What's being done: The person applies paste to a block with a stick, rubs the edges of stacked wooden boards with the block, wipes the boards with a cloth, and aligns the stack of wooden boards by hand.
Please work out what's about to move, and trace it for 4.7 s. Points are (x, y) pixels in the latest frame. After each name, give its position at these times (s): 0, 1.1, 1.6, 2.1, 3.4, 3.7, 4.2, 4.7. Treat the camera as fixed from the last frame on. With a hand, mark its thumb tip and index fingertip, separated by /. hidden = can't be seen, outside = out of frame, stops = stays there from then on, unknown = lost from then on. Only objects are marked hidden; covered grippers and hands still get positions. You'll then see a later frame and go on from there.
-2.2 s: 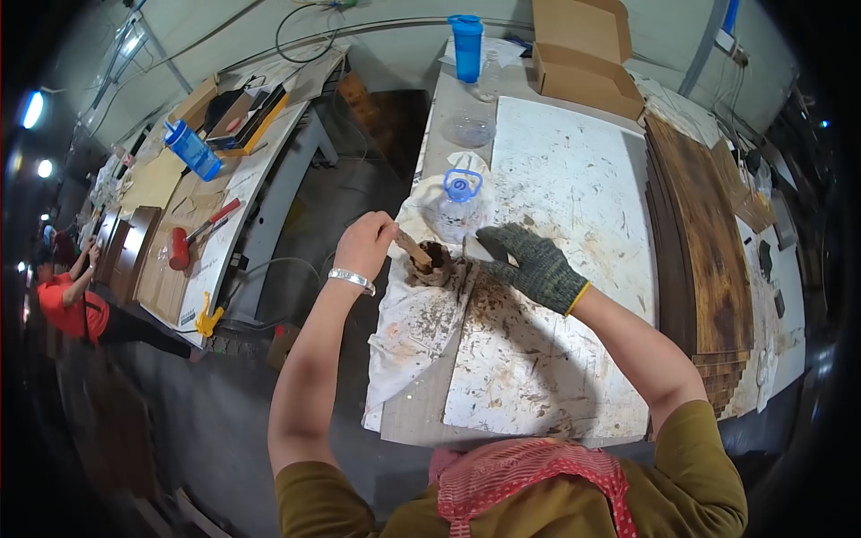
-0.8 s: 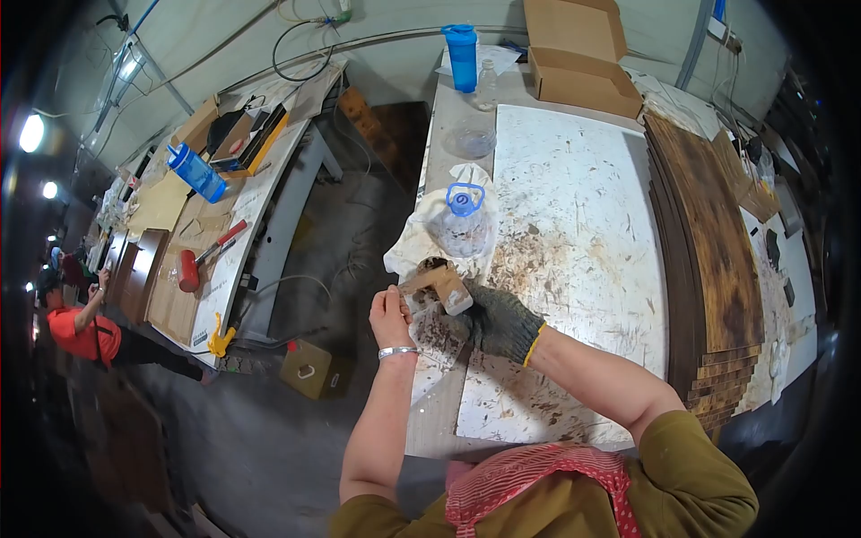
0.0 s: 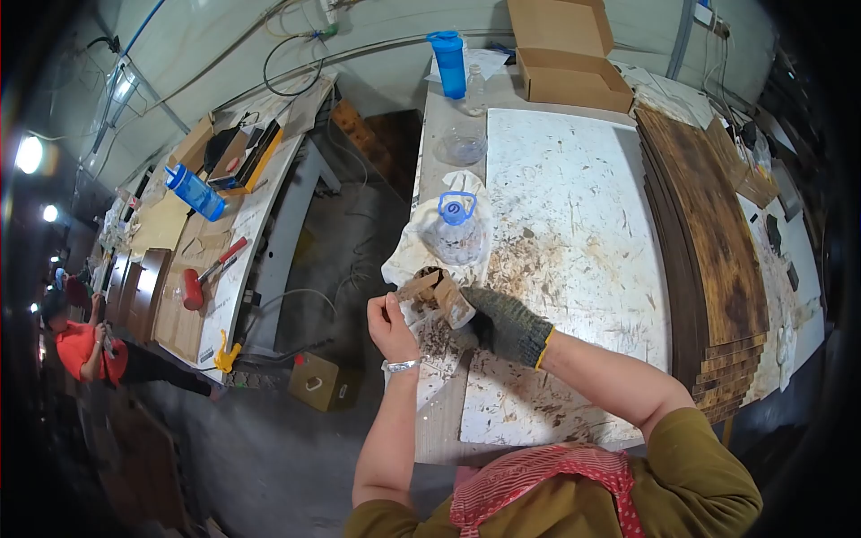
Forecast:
flat wooden stick: (417, 285) hidden hidden hidden (487, 306) stops
small pale rubbing block: (453, 303) (621, 367) (746, 442) (743, 423) (721, 431) (753, 404) (731, 424) (732, 408)
left hand: (389, 294)/(395, 306) (494, 284)/(485, 289) (724, 279)/(725, 264) (715, 283)/(716, 275) stops
right hand: (464, 290)/(445, 299) (637, 361)/(620, 374) (745, 444)/(747, 438) (738, 430)/(749, 419) (716, 442)/(719, 426) (748, 411)/(759, 399) (730, 430)/(726, 422) (727, 417)/(737, 403)

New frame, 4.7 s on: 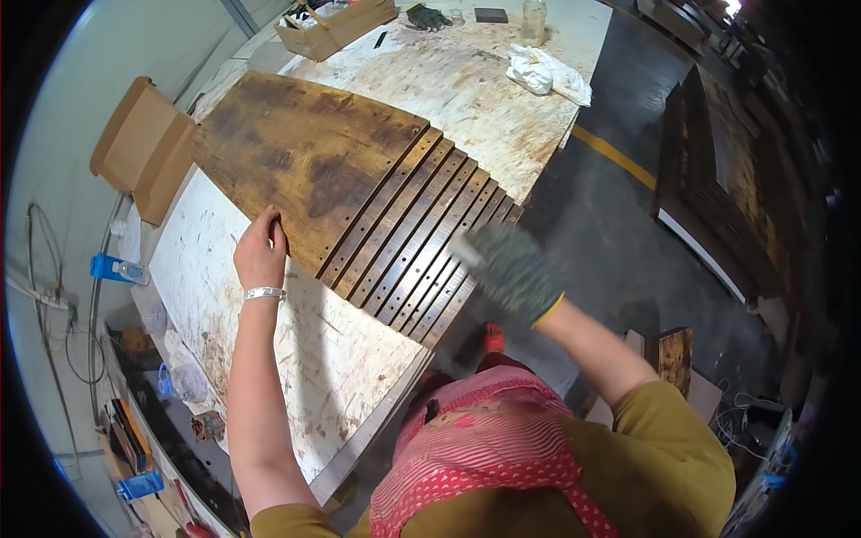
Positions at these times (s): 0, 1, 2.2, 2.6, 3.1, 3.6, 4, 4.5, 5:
small pale rubbing block: (465, 252) (430, 285) (454, 202) (467, 188) (366, 360) (458, 171) (372, 363) (471, 141) (364, 260)
right hand: (473, 265)/(467, 240) (433, 304)/(416, 279) (468, 218)/(466, 187) (477, 211)/(474, 180) (378, 367)/(366, 344) (467, 189)/(467, 158) (385, 377)/(367, 346) (471, 152)/(477, 130) (375, 269)/(370, 251)

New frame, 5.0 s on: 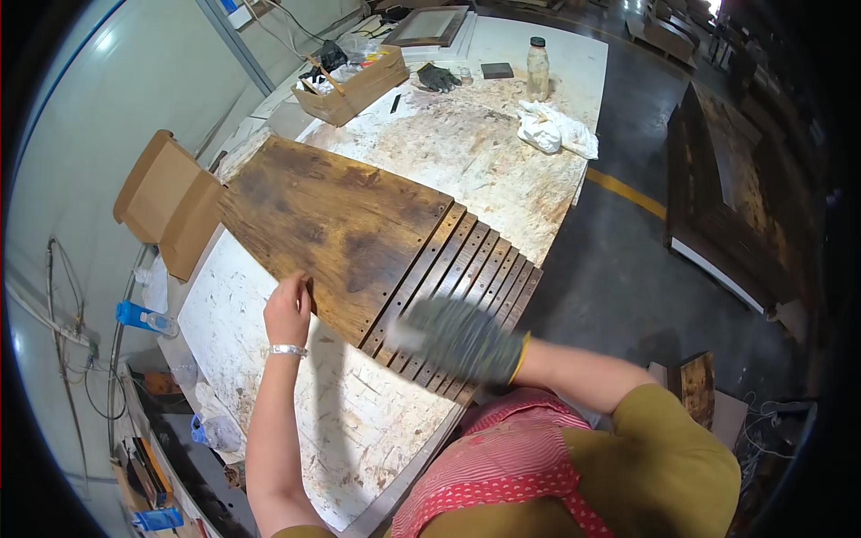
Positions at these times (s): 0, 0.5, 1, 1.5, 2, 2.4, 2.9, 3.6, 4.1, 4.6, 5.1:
small pale rubbing block: (405, 335) (414, 301) (442, 210) (394, 325) (381, 343) (357, 413) (363, 383) (391, 320) (369, 353) (399, 372) hidden
left hand: (305, 295)/(304, 283) (310, 281)/(307, 260) stops
right hand: (416, 343)/(410, 326) (417, 309)/(423, 295) (446, 221)/(448, 197) (399, 352)/(390, 322) (393, 356)/(392, 332) (374, 425)/(360, 406) (377, 395)/(370, 373) (407, 340)/(400, 305) (382, 375)/(379, 349) (417, 386)/(405, 361) (386, 398)/(366, 385)

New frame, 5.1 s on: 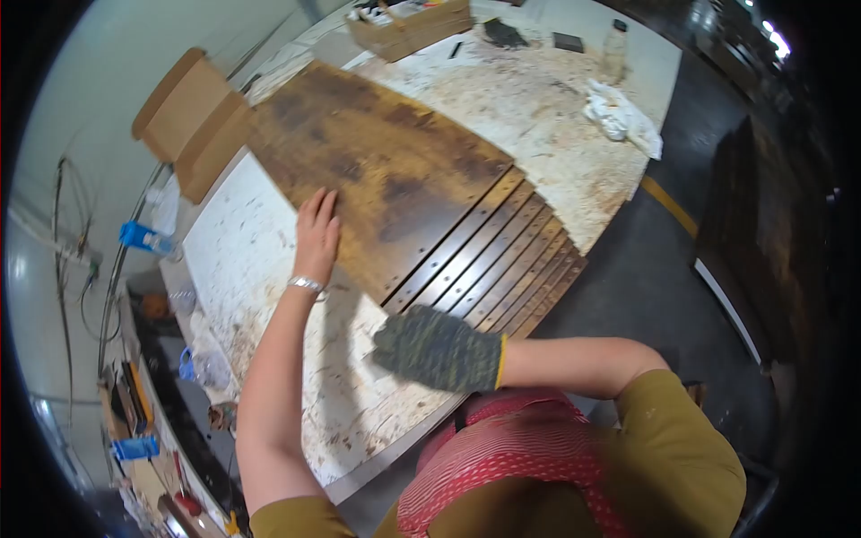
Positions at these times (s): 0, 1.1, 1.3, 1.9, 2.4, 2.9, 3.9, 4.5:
small pale rubbing block: hidden (564, 229) (610, 215) (573, 292) (596, 253) (443, 431) (493, 284) (577, 220)
right hand: (402, 371)/(383, 352) (559, 248)/(558, 225) (595, 232)/(600, 209) (563, 316)/(558, 288) (585, 269)/(592, 242) (446, 436)/(441, 419) (508, 285)/(506, 257) (571, 240)/(571, 212)

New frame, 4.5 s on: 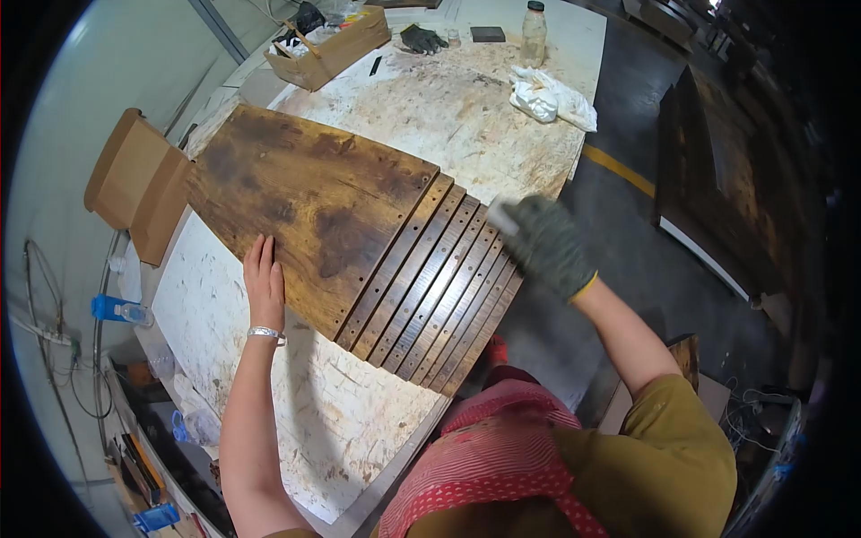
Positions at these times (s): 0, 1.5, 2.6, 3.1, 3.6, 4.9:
small pale rubbing block: (502, 219) (446, 238) (345, 415) (234, 471) stops
crumpled white wiping cloth: (552, 98) (552, 98) (552, 98) (552, 98) (552, 98) (372, 195)
left hand: (277, 265)/(269, 241) (275, 264)/(268, 239) (277, 422)/(266, 403) (349, 530)/(359, 527) (251, 395)/(244, 377) (291, 240)/(276, 216)
right hand: (509, 237)/(503, 209) (460, 253)/(451, 222) (353, 412)/(353, 389) (265, 482)/(260, 476) (441, 255)/(428, 242) (406, 227)/(382, 189)

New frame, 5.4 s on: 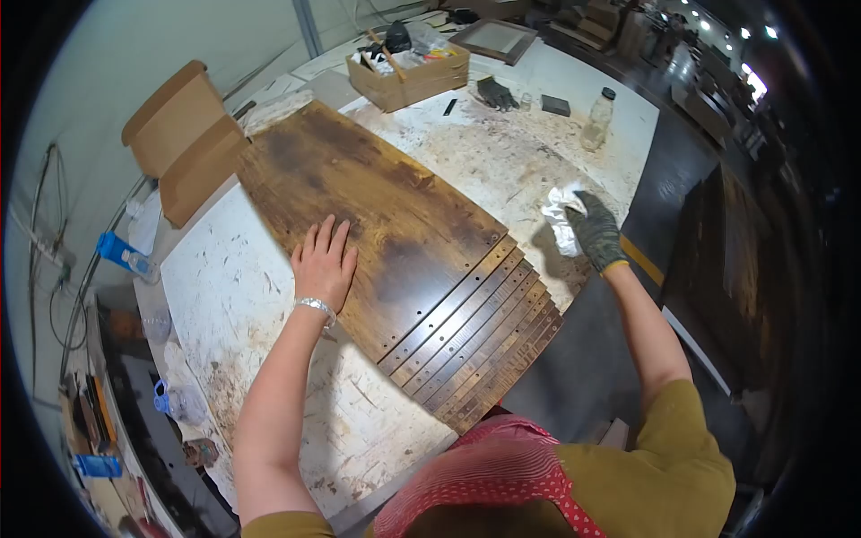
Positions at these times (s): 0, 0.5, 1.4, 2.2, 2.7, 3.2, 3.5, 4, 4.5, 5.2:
crumpled white wiping cloth: (565, 218) (562, 227) (578, 256) (531, 288) (407, 444) (536, 297) (518, 293) (536, 304) (542, 328) (557, 310)
right hand: (560, 211)/(560, 202) (560, 218)/(557, 207) (574, 250)/(576, 242) (524, 322)/(519, 303) (441, 454)/(428, 445) (541, 316)/(534, 304) (530, 333)/(523, 310) (517, 343)/(517, 329) (528, 357)/(528, 354) (553, 342)/(550, 317)

